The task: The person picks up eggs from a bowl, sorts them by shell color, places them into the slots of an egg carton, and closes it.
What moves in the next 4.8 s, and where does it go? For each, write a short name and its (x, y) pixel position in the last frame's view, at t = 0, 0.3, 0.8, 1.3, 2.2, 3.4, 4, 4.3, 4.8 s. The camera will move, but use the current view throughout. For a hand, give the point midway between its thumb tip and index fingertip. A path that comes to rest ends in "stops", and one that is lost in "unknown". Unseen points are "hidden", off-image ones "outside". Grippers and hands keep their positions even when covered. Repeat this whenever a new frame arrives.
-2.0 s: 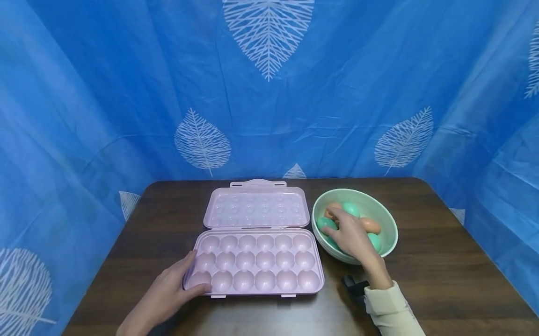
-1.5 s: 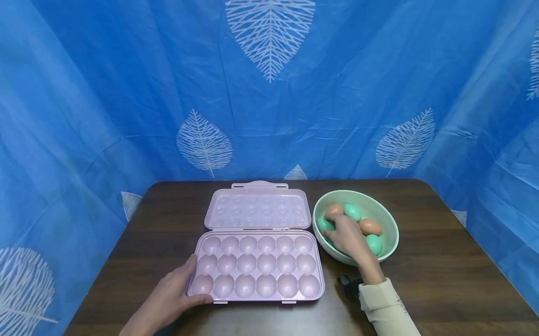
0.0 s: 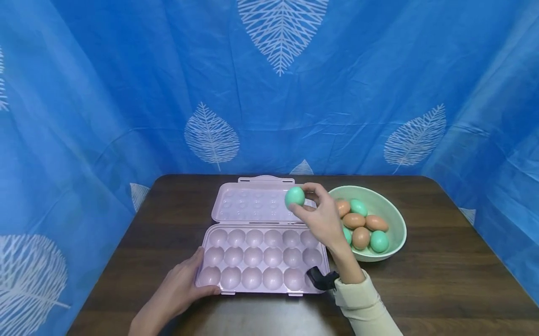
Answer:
green egg: (295, 198) (254, 207) (219, 226) (217, 234) stops
right hand: (296, 197) (253, 208) (217, 228) (216, 237) (215, 237) (303, 219) (343, 222) (341, 225) (336, 229)

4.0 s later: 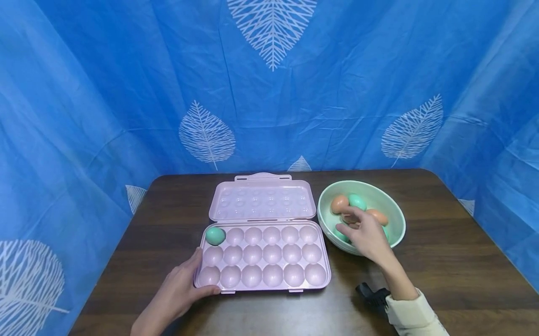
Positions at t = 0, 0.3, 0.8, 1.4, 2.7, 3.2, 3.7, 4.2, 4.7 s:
green egg: (339, 232) (339, 232) (334, 225) (333, 221) (249, 226) (230, 234) (231, 234) stops
right hand: (341, 217) (340, 220) (334, 225) (335, 219) (247, 226) (227, 237) (231, 237) (232, 236) (245, 216)

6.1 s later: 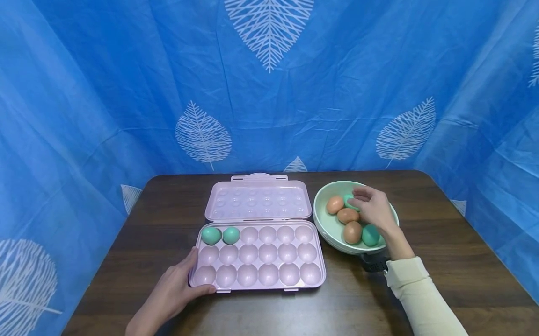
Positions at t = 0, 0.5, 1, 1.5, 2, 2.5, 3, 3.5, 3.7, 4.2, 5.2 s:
green egg: (350, 201) (347, 203) (343, 203) (341, 203) (343, 194) (324, 193) (293, 210) (260, 228) (253, 230) (247, 231) (247, 232)
right hand: (354, 194) (352, 200) (347, 204) (344, 205) (347, 197) (328, 197) (297, 213) (263, 231) (257, 234) (250, 232) (249, 232)

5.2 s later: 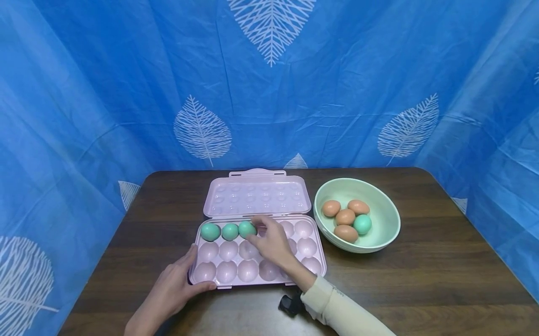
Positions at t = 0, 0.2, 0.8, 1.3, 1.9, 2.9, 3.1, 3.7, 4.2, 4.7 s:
green egg: (362, 224) (362, 224) (362, 224) (362, 224) (362, 224) (361, 220) (360, 218) (355, 215) (356, 208) (348, 201)
right hand: (249, 230) (248, 228) (288, 215) (338, 203) (369, 204) (359, 220) (358, 217) (355, 213) (358, 207) (350, 202)

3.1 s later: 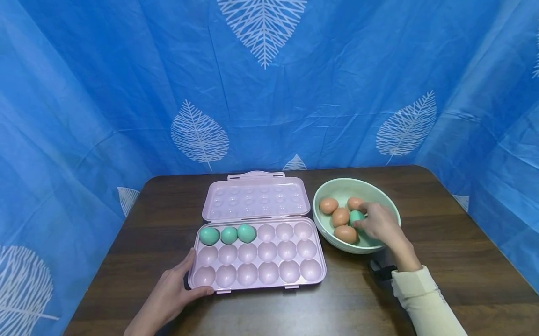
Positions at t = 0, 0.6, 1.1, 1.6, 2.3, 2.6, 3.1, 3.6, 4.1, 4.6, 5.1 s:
green egg: (357, 218) (352, 215) (353, 208) (344, 201) (278, 224) (269, 227) (263, 230) stops
right hand: (358, 217) (354, 213) (357, 207) (348, 202) (280, 226) (271, 230) (265, 231) (267, 231) (277, 219) (299, 216) (328, 204)

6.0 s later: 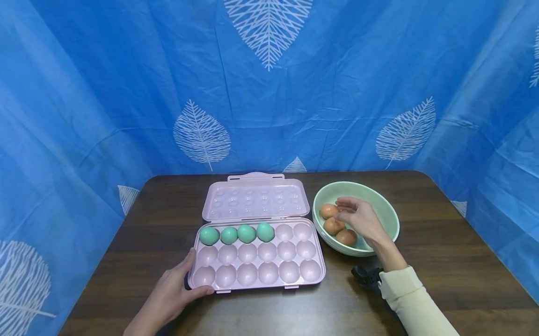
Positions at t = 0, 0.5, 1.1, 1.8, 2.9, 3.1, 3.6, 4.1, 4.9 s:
brown egg: (328, 211) (325, 211) (325, 215) (326, 208) (274, 211) (258, 218) (227, 227) (208, 248) (203, 252)
right hand: (338, 208) (328, 208) (326, 212) (328, 206) (273, 212) (258, 220) (225, 227) (205, 248) (202, 254)

